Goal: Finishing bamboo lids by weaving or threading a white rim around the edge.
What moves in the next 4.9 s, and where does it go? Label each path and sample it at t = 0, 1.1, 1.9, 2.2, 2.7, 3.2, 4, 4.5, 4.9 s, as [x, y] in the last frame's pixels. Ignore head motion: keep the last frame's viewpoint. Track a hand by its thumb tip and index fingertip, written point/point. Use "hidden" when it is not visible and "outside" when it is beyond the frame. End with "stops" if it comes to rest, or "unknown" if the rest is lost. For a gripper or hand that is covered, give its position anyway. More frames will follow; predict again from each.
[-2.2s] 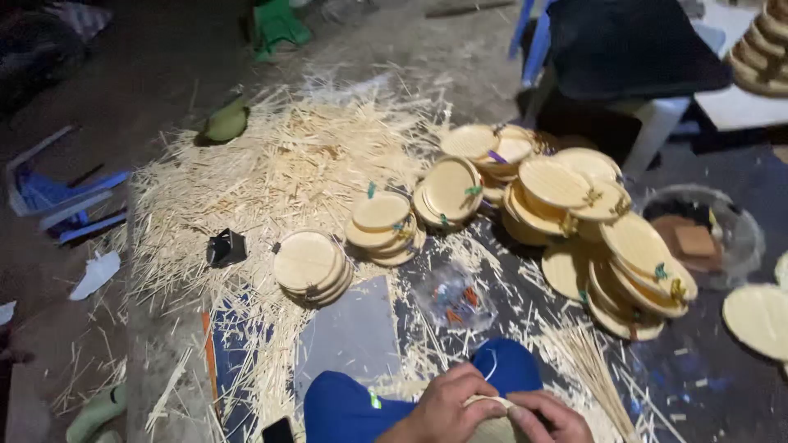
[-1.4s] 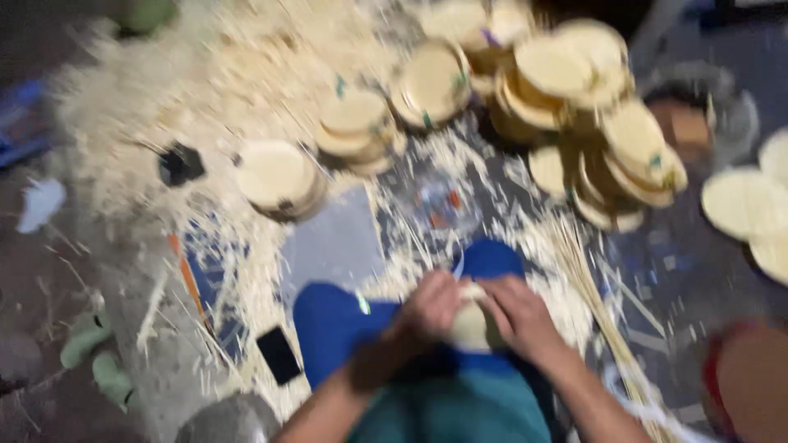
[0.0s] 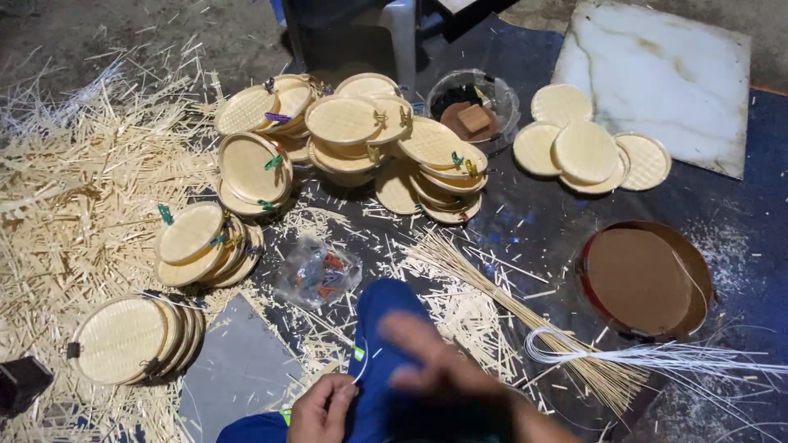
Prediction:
white plastic binding strip: hidden [543, 338] [409, 311] [341, 371] [275, 381] [334, 383] [338, 388] [326, 392] [310, 386]
left hand: [346, 388]/[350, 383] [253, 397]/[247, 395] [316, 389]/[318, 378] [292, 424]/[296, 420] outside [324, 402]/[320, 395] [344, 377]/[342, 378] [340, 382]/[339, 386] [321, 386]/[333, 383]
right hand: [398, 382]/[387, 333] [526, 366]/[541, 347] [401, 340]/[399, 343] [355, 351]/[353, 348] [392, 323]/[393, 326] [350, 357]/[349, 361] [366, 343]/[365, 348] [366, 361]/[362, 360] [345, 364]/[348, 370]

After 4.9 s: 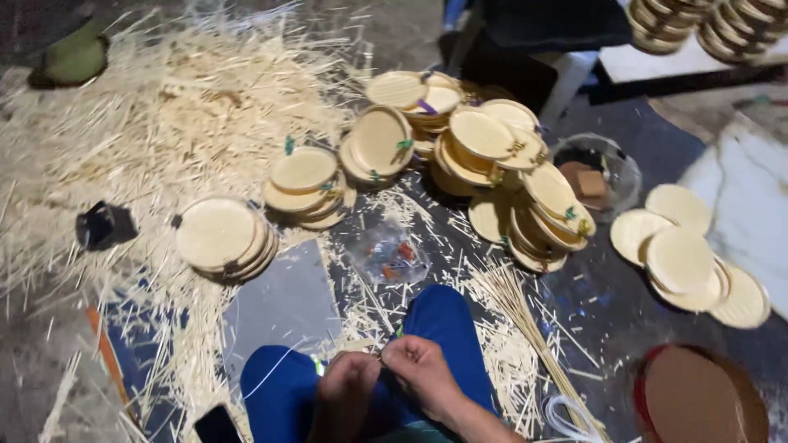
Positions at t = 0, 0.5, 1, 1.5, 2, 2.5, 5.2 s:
white plastic binding strip: [351, 357] [360, 370] [359, 361] [379, 380] [378, 380] [369, 382] [361, 376]
left hand: [365, 362]/[371, 365] [399, 375]/[398, 377] [397, 367]/[397, 374] [400, 368]/[395, 372] [397, 374]/[392, 376] [390, 372]/[386, 373] [390, 378]/[387, 376]
right hand: [389, 353]/[388, 359] [413, 330]/[400, 315] [424, 372]/[424, 368] [425, 349]/[423, 349] [420, 350]/[416, 350] [414, 350]/[412, 356] outside/[465, 400]

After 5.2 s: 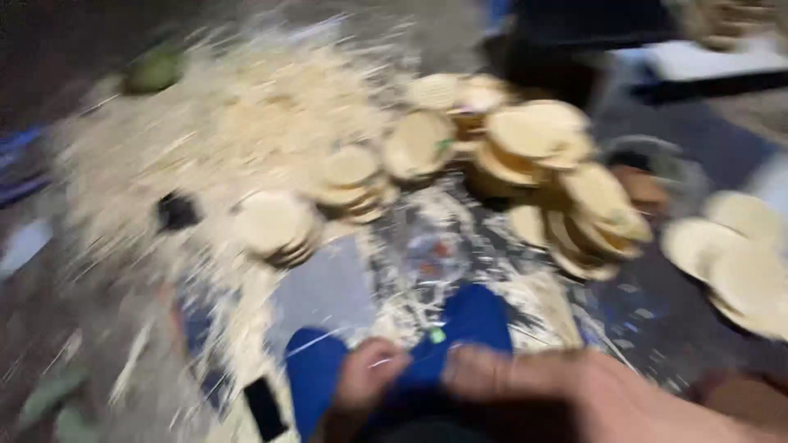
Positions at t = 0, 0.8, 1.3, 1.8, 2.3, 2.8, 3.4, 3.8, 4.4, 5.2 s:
woven bamboo lid with green clip: [348, 166] [348, 166] [328, 174] [371, 185] [433, 351] [416, 387] [421, 361] [437, 386] stops
white plastic binding strip: [369, 362] hidden hidden hidden hidden [431, 293] [467, 266] [429, 275] [436, 279] [427, 282]
left hand: [397, 366]/[395, 364] [319, 206]/[321, 208] [328, 189]/[329, 205] [344, 220]/[349, 220] [358, 307]/[378, 305] [395, 324]/[399, 321] [401, 313]/[402, 312] [428, 336]/[428, 335] stops

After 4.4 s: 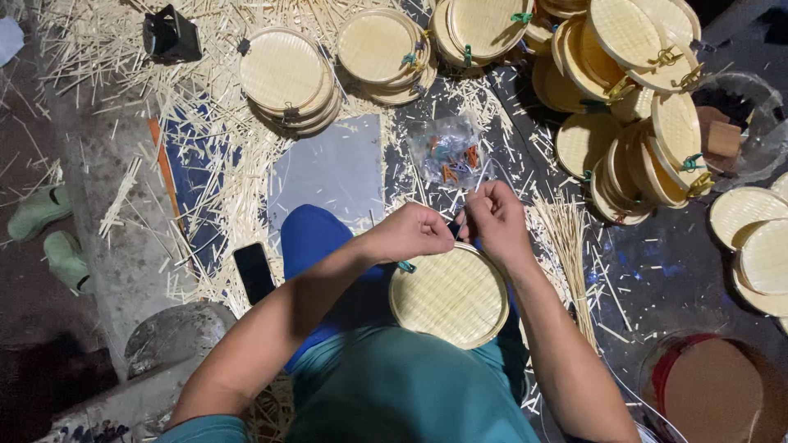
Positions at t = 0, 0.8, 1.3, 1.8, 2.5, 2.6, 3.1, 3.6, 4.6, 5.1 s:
woven bamboo lid with green clip: [448, 295] [447, 300] [449, 298] [449, 298] [449, 297] [450, 298] [450, 298] [439, 285] [400, 236] [400, 238]
white plastic binding strip: [478, 188] [467, 190] [471, 187] [475, 189] [475, 190] [475, 190] [449, 247] [435, 225] [473, 239] [460, 268]
left hand: [449, 247]/[448, 246] [449, 250]/[449, 249] [447, 246]/[447, 248] [445, 247]/[446, 247] [443, 247]/[445, 247] [443, 247]/[445, 248] [444, 247]/[443, 247] [431, 237]/[434, 219] [364, 197]/[363, 190] [373, 194]/[375, 181]
right hand: [470, 191]/[471, 200] [460, 201]/[460, 202] [464, 198]/[465, 201] [466, 200]/[468, 201] [465, 199]/[466, 203] [465, 201]/[466, 205] [450, 223]/[454, 224] [451, 224]/[457, 226] [572, 391]/[571, 391] unknown

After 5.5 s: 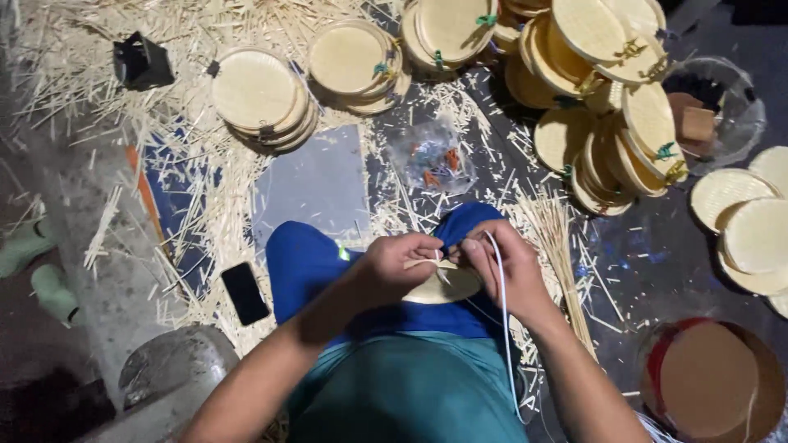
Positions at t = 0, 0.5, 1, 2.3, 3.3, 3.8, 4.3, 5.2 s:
woven bamboo lid with green clip: [441, 282] [442, 283] [440, 284] [415, 264] [385, 265] [360, 297] [369, 296] [386, 298]
white plastic binding strip: [500, 271] [491, 272] [476, 274] [425, 279] [445, 297] [439, 331] [445, 329] [395, 313]
left hand: [429, 267]/[436, 247] [433, 271]/[439, 249] [436, 273]/[443, 248] [405, 235]/[407, 220] [353, 224]/[354, 211] [351, 251]/[350, 241] [349, 250]/[348, 245] [384, 241]/[390, 243]
right hand: [474, 243]/[474, 239] [469, 242]/[470, 242] [466, 244]/[465, 242] [437, 277]/[440, 281] [561, 266]/[573, 266] [562, 279]/[566, 280] [568, 274]/[571, 277] [476, 235]/[470, 227]

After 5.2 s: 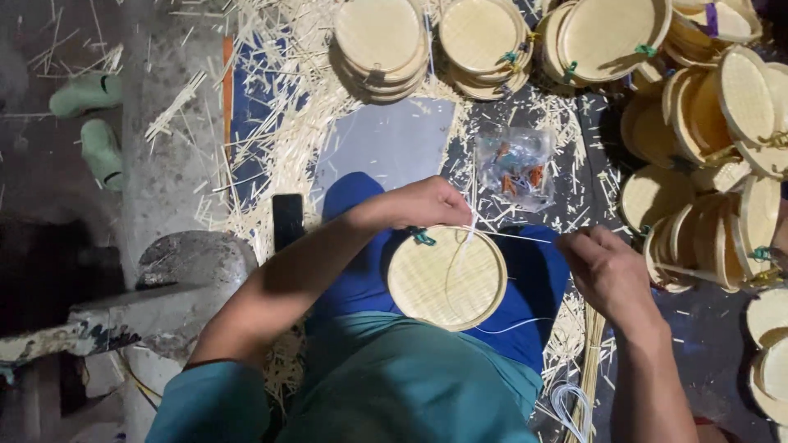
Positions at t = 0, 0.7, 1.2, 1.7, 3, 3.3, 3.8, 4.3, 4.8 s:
woven bamboo lid with green clip: [447, 277] [452, 275] [448, 276] [449, 267] [453, 271] [447, 266] [454, 261] [468, 282] [468, 284]
white plastic binding strip: [451, 295] [457, 295] [460, 292] [469, 288] [474, 283] [467, 245] [460, 271] [482, 238] [509, 219]
thin bamboo rim strip: [603, 250] [609, 206] [613, 214] [588, 269] [582, 279] [608, 269] [610, 246] [648, 349] [644, 358]
left hand: [471, 222]/[472, 226] [479, 223]/[478, 227] [469, 231]/[472, 228] [457, 223]/[458, 220] [458, 224]/[459, 220] [455, 218]/[456, 215] [455, 208]/[459, 203] [480, 243]/[484, 229] [482, 246]/[484, 230]
right hand: [566, 254]/[564, 244] [540, 223]/[529, 212] [528, 226]/[516, 214] [490, 228]/[500, 229] [480, 230]/[488, 237] [475, 250]/[485, 244] [483, 318]/[479, 310] [510, 245]/[513, 234] [531, 241]/[531, 240]

